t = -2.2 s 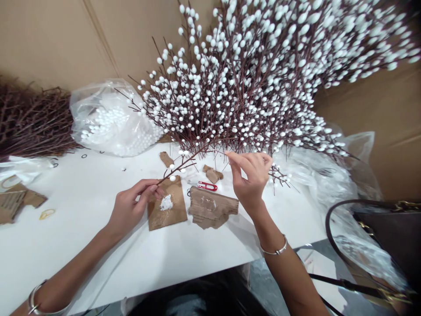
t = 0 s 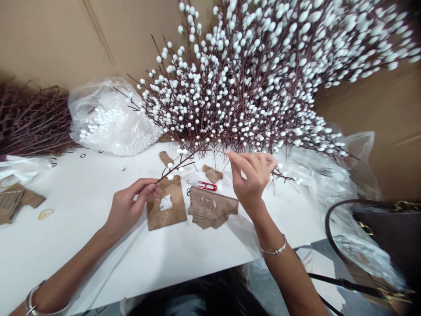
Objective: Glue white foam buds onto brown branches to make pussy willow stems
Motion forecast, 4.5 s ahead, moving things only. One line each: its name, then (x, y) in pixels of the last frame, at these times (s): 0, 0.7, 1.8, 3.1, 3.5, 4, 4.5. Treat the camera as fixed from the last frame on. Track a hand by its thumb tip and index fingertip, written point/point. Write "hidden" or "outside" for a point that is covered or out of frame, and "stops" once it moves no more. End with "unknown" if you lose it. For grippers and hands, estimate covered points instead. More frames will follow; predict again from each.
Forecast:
brown branch with white buds: (180, 165) (174, 166) (171, 168) (169, 169) (168, 166) (170, 167) (173, 168)
thin brown twig with white buds: (274, 174) (226, 172) (215, 171) (216, 171) (220, 182) (244, 187) (246, 188)
right hand: (237, 157)/(225, 153) (192, 185)/(183, 189) (184, 188)/(178, 193) (186, 185)/(179, 190) (186, 182)/(181, 182) (213, 164)/(207, 162) (217, 161)/(212, 159)

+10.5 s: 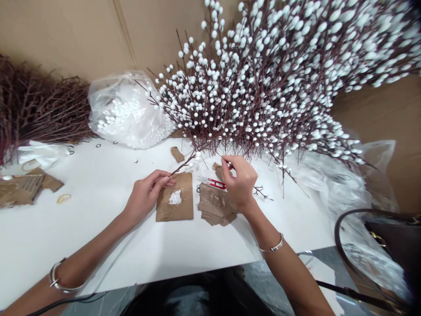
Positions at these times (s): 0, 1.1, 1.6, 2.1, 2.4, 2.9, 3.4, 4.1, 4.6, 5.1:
thin brown twig with white buds: (257, 190) (258, 191) (259, 190) (241, 173) (237, 176) (240, 188) (239, 190) (238, 192) (239, 193) (240, 195)
right hand: (226, 162)/(221, 161) (227, 162)/(221, 162) (225, 163)/(220, 161) (206, 180)/(197, 184) (202, 184)/(194, 189) (202, 187)/(195, 188) (200, 189)/(194, 191) (196, 192)/(193, 193) (198, 192)/(195, 194) (195, 194)/(195, 196)

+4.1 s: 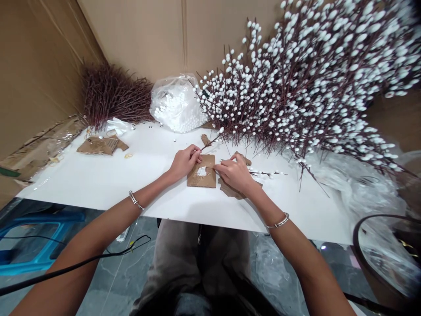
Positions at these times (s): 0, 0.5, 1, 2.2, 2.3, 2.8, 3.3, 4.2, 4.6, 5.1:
thin brown twig with white buds: (255, 172) (256, 173) (257, 174) (265, 171) (268, 173) (276, 173) (276, 172) (277, 168) stops
right hand: (219, 168)/(216, 170) (220, 167)/(217, 171) (219, 169)/(217, 172) (231, 152)/(226, 153) (237, 149)/(231, 148) (249, 143)/(243, 141) (252, 143)/(246, 142) (250, 144)/(244, 143) stops

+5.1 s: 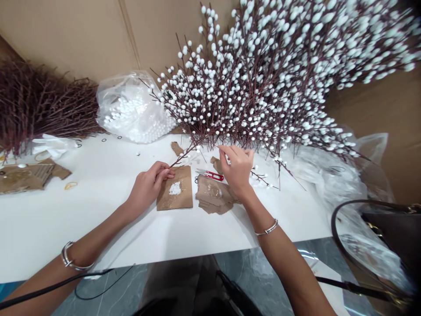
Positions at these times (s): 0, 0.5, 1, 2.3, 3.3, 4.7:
thin brown twig with white buds: (255, 175) (257, 171) (258, 170) (260, 177) (261, 175) (264, 170)
right hand: (224, 151)/(217, 150) (225, 151)/(218, 150) (225, 150)/(219, 150) (233, 147)/(227, 144) stops

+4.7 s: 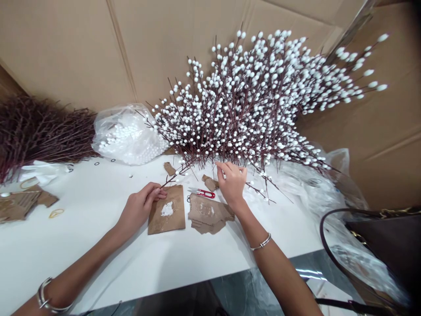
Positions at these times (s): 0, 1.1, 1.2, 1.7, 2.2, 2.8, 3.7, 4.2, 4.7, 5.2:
thin brown twig with white buds: (251, 186) (236, 181) (230, 179) (219, 178) (218, 179) (216, 178) (216, 178) (240, 187) (251, 187) (251, 188)
right hand: (220, 166)/(214, 165) (201, 180)/(196, 182) (193, 188)/(188, 191) (189, 194)/(182, 200) (186, 195)/(179, 200) (185, 195)/(178, 199) (183, 194)/(178, 196) (205, 177)/(197, 175) (222, 165)/(217, 163) (222, 165)/(217, 163)

